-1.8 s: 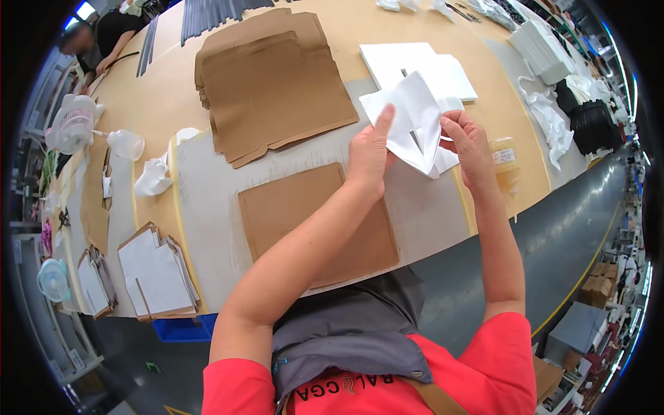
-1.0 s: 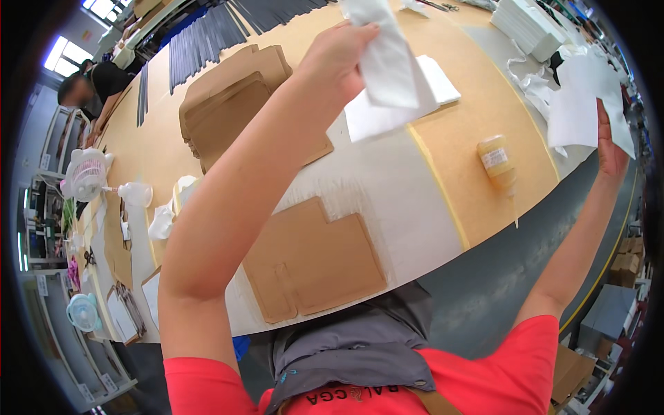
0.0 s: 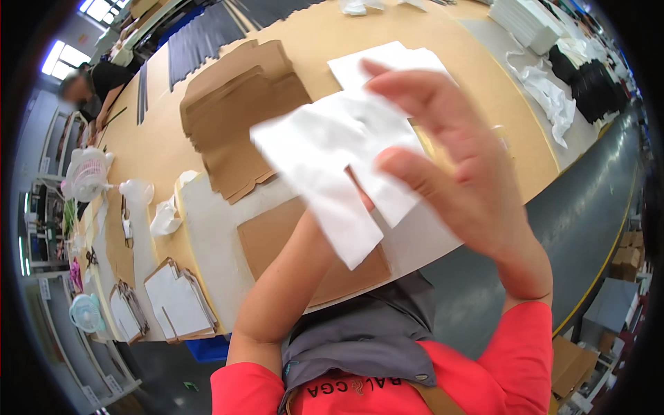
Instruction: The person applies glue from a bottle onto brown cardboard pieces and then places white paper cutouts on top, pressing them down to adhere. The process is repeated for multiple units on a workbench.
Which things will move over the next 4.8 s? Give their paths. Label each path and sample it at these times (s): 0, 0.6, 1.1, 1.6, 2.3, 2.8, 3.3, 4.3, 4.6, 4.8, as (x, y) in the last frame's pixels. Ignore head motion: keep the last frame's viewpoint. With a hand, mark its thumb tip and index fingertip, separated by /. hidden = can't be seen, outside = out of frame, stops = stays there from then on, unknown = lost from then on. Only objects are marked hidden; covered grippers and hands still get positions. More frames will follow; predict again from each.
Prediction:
white slotted paper cutout: (340, 161) (311, 243) (312, 279) (319, 261) (317, 251) stops
left hand: (341, 112)/(380, 115) (246, 224)/(300, 212) (261, 295)/(276, 277) (270, 267)/(283, 256) (267, 253)/(283, 245) (269, 251)/(283, 244) (269, 256)/(283, 246) (277, 275)/(262, 245) (277, 276)/(266, 249) (278, 275)/(267, 249)
right hand: (417, 119)/(402, 72) (376, 239)/(362, 224) (364, 280)/(362, 268) (372, 254)/(372, 241) (367, 240)/(369, 229) stops

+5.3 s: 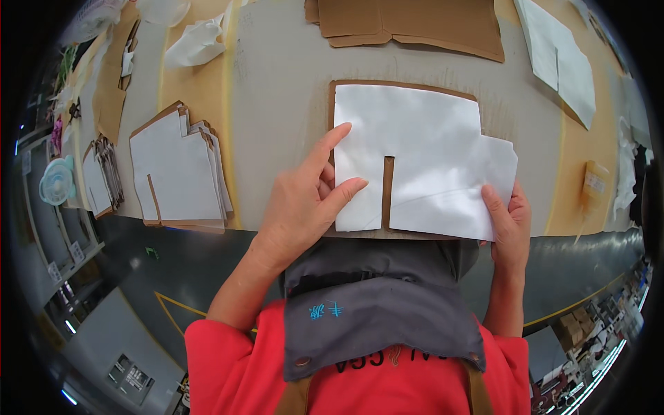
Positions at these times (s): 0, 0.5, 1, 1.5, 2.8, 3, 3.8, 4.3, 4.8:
left hand: (358, 185)/(343, 130) (359, 188)/(346, 129) (345, 180)/(333, 126) (453, 186)/(478, 165) (461, 210)/(488, 205) (457, 215)/(485, 212) (362, 212)/(380, 168) (397, 132)/(399, 83) (365, 131)/(334, 75)
right hand: (488, 185)/(483, 169) (490, 184)/(490, 166) (482, 192)/(490, 173) (487, 195)/(507, 169) (493, 224)/(514, 200) (486, 239)/(501, 222) (402, 255)/(407, 201) (385, 157)/(411, 95) (467, 162)/(513, 122)

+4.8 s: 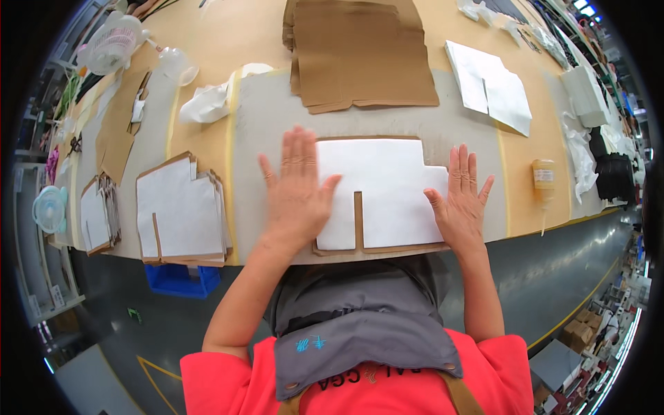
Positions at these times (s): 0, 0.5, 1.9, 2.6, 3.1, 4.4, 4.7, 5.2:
white slotted paper cutout: (380, 194) (380, 194) (380, 194) (380, 194) (380, 194) (380, 194) (376, 194) (367, 204)
brown cardboard piece: (380, 195) (380, 195) (380, 195) (380, 195) (380, 195) (380, 195) (375, 196) (367, 204)
white backing sheet: hidden hidden (382, 189) (405, 245) (522, 218) (504, 169) stops
left hand: (338, 177)/(312, 135) (311, 191)/(279, 154) (340, 179)/(336, 166) (333, 173)/(327, 158) (326, 164)/(325, 142) (319, 282)/(319, 249) (301, 268)/(298, 239) (293, 221)/(275, 187)
right hand: (421, 189)/(453, 149) (378, 168)/(384, 140) (360, 167)/(349, 142) (426, 261)/(427, 257) (551, 166)/(547, 159) (405, 147)/(409, 130) (386, 146)/(392, 129) (414, 181)/(417, 164)

